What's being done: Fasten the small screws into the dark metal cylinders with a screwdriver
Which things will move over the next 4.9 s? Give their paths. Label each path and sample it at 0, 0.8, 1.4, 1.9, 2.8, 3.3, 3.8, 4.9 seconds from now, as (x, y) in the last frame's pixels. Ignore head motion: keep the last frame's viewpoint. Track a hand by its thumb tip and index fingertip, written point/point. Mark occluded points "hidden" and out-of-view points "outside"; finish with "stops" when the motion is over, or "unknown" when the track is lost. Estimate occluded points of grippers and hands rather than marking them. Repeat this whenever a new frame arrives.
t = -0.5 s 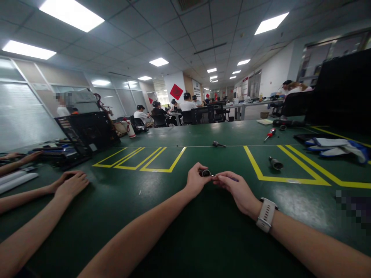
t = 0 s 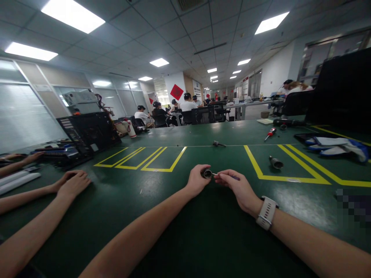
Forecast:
left hand: (211, 179)/(210, 167) (212, 179)/(209, 177) stops
right hand: (219, 174)/(217, 175) (217, 177)/(214, 179) stops

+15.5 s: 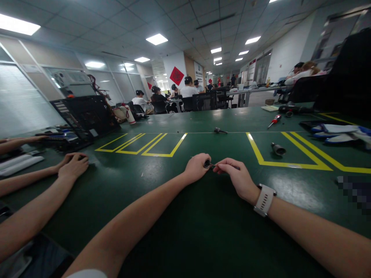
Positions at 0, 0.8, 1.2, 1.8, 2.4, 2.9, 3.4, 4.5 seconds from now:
purple-handled screwdriver: (225, 165) (226, 165) (227, 164) (234, 161) (229, 160) (228, 161) (229, 160) (233, 162)
right hand: (219, 164)/(216, 167) (220, 164)/(217, 167) (222, 161)/(218, 164) (230, 158)/(228, 161) (223, 156)/(221, 161) (222, 157)/(220, 162) (223, 158)/(220, 161) (228, 160)/(226, 163)

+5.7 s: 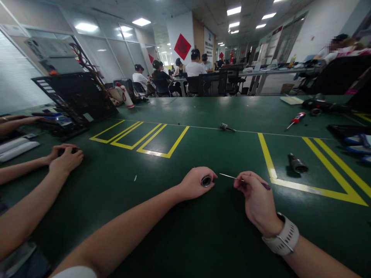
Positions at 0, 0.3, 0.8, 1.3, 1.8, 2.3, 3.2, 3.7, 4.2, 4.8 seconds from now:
dark metal cylinder: (206, 181) (200, 172) (196, 164) (206, 168) (214, 186) (218, 197) (217, 194) stops
purple-handled screwdriver: (246, 181) (226, 181) (211, 208) (254, 219) (241, 206) (245, 212) (247, 203) (241, 219) (250, 200) (249, 196)
left hand: (214, 185)/(214, 183) (205, 174)/(204, 170) (203, 164)/(198, 161) (218, 173)/(212, 171) (217, 191)/(217, 190) (218, 197)/(218, 197) stops
right hand: (241, 175)/(238, 178) (219, 181)/(215, 176) (216, 233)/(202, 216) (231, 214)/(220, 213) (236, 207)/(225, 201) (231, 207)/(228, 215) (233, 201)/(229, 206) (233, 213)/(226, 217) (235, 195)/(232, 204) (239, 191)/(238, 196)

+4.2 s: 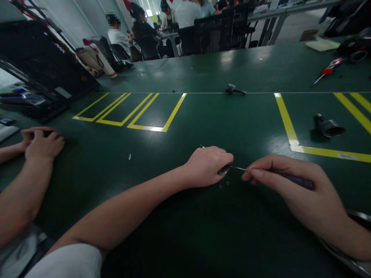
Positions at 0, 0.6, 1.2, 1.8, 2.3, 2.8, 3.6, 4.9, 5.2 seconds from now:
dark metal cylinder: (224, 169) (223, 167) (218, 160) (221, 166) (221, 167) (221, 168) (194, 147) (282, 155) (277, 152)
purple-handled screwdriver: (275, 175) (273, 170) (274, 174) (271, 175) (264, 187) (269, 192) (212, 179) (288, 145) (294, 142)
left hand: (227, 169)/(225, 169) (226, 169)/(226, 169) (224, 166)/(224, 164) (227, 173)/(227, 171) (227, 176)/(226, 172) (226, 180)/(225, 174) (200, 169)/(196, 156) (299, 181)/(291, 152) (291, 142)/(281, 117)
right hand: (252, 171)/(248, 180) (258, 164)/(256, 171) (254, 169)/(255, 178) (252, 171)/(252, 177) (249, 182)/(250, 196) (253, 188)/(256, 200) (211, 194)/(209, 192) (290, 148)/(278, 146) (287, 143)/(283, 144)

